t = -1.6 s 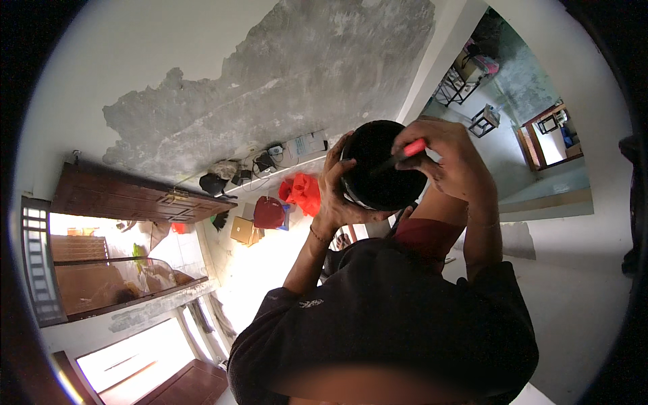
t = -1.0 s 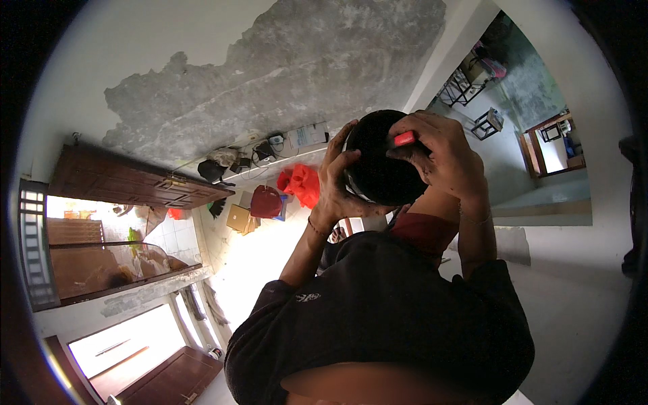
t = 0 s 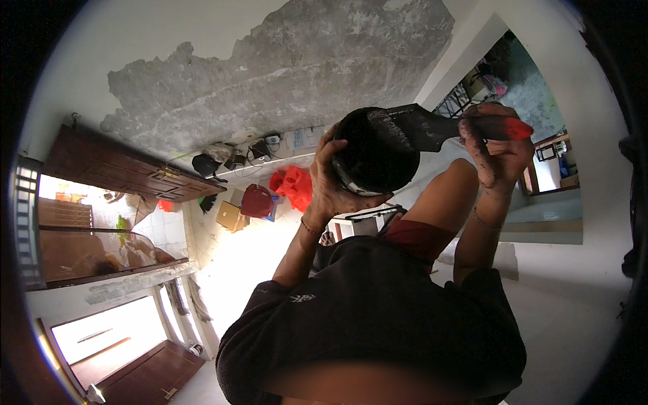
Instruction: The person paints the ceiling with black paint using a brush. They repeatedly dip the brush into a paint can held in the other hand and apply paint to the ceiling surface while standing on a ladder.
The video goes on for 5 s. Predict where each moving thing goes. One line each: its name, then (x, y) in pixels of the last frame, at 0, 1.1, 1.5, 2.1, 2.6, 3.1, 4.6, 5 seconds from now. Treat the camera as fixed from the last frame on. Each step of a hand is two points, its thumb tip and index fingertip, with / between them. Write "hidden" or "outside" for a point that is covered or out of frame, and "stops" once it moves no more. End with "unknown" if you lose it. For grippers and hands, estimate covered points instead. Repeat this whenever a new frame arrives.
black paint can: (375, 152) (366, 150) (366, 150) (367, 152) (367, 154) (366, 152) (321, 148) (309, 140)
paintbrush with red-tipped handle: (443, 128) (421, 133) (417, 140) (416, 142) (418, 142) (417, 137) (392, 134) (384, 136)
left hand: (388, 194)/(344, 138) (382, 188)/(338, 142) (381, 187)/(339, 140) (382, 191)/(344, 142) (381, 193)/(342, 144) (382, 190)/(342, 142) (346, 183)/(289, 142) (334, 173)/(277, 138)
right hand: (463, 129)/(473, 110) (434, 132)/(440, 119) (428, 132)/(435, 124) (429, 127)/(435, 122) (429, 131)/(434, 127) (429, 132)/(434, 124) (407, 128)/(409, 122) (412, 142)/(412, 123)

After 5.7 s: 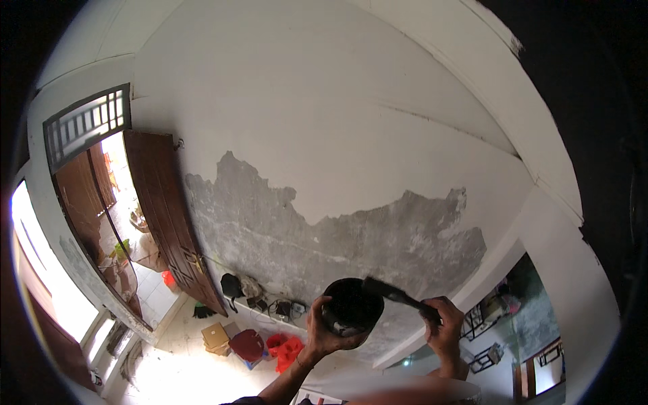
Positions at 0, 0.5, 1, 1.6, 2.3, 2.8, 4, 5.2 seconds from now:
black paint can: (351, 308) (318, 328) (294, 332) (305, 334) (305, 337) (312, 341) (326, 351) (318, 355)
paintbrush with red-tipped handle: (403, 298) (410, 39) outside outside outside outside outside (451, 13)
left hand: (364, 334)/(332, 297) (332, 351)/(293, 317) (312, 356)/(267, 324) (320, 360)/(279, 325) (320, 363)/(278, 328) (327, 364)/(284, 331) (339, 375)/(301, 341) (334, 380)/(292, 347)
right hand: (422, 311)/(426, 302) (408, 72)/(421, 60) outside outside (410, 7)/outside outside (440, 26)/(451, 15) (450, 39)/(453, 35)

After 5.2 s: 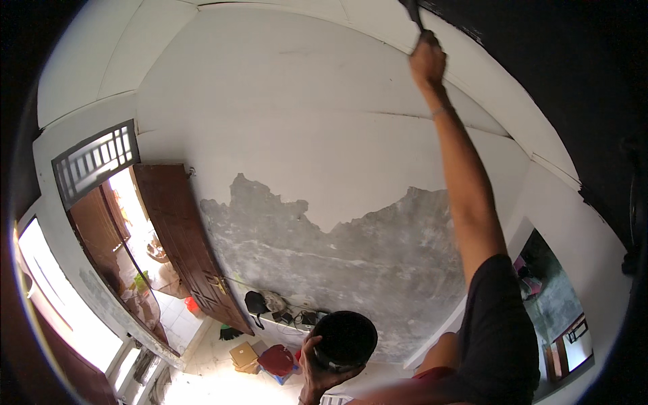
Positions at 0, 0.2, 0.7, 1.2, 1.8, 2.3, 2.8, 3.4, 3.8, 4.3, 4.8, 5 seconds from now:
black paint can: (344, 341) (351, 341) (345, 342) (346, 343) (334, 340) (346, 336) (353, 335) (350, 336) (335, 335) (330, 331) (350, 326) (350, 325)
paintbrush with red-tipped handle: (416, 17) (483, 72) (387, 10) (506, 97) (385, 16) (409, 36) (462, 42) (466, 51) (418, 22) outside (483, 85) (429, 178)
left hand: (361, 365)/(319, 335) (366, 364)/(325, 334) (361, 365)/(319, 338) (360, 367)/(319, 337) (352, 362)/(309, 335) (362, 358)/(319, 329) (369, 360)/(328, 330) (364, 361)/(321, 328) (353, 358)/(306, 329) (346, 348)/(300, 324) (351, 347)/(321, 320) (367, 351)/(324, 321)
right hand: (419, 42)/(422, 37) (473, 93)/(478, 89) (375, 31)/(382, 27) (492, 109)/(496, 112) (379, 41)/(385, 40) (405, 58)/(410, 53) (462, 66)/(466, 63) (461, 74)/(464, 71) (381, 26)/(392, 29) outside (470, 113)/(479, 101) (448, 208)/(447, 203)

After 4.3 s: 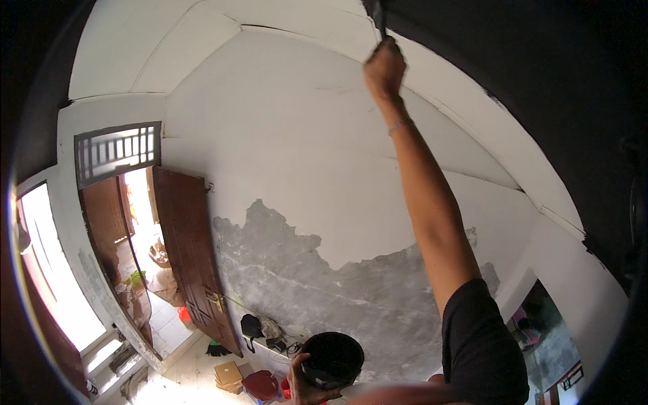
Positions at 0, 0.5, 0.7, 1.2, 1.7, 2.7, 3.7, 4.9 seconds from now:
black paint can: (331, 360) (350, 359) (350, 358) (372, 375) (386, 387) (388, 386) (490, 391) outside
paintbrush with red-tipped handle: (382, 24) (500, 144) (443, 227) (401, 379) (405, 378) (410, 376) (516, 381) outside
left hand: (344, 379)/(303, 351) (347, 379)/(323, 350) (363, 384)/(325, 351) (376, 401)/(357, 361) outside/(369, 377) outside/(376, 371) (471, 393)/(485, 354) outside
right hand: (379, 49)/(381, 46) (486, 169)/(495, 158) (458, 257)/(457, 252) (423, 390)/(418, 376) (403, 378)/(411, 372) outside/(407, 373) outside/(489, 398) outside

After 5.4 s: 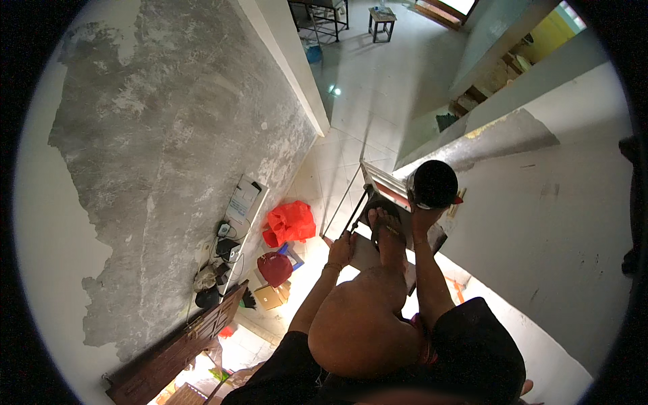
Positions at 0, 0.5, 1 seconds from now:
black paint can: (433, 185) (431, 189) (419, 193)
paintbrush with red-tipped handle: (447, 195) (446, 199) (433, 203)
right hand: (409, 191)/(450, 190) (410, 197)/(444, 191) (399, 203)/(432, 195)

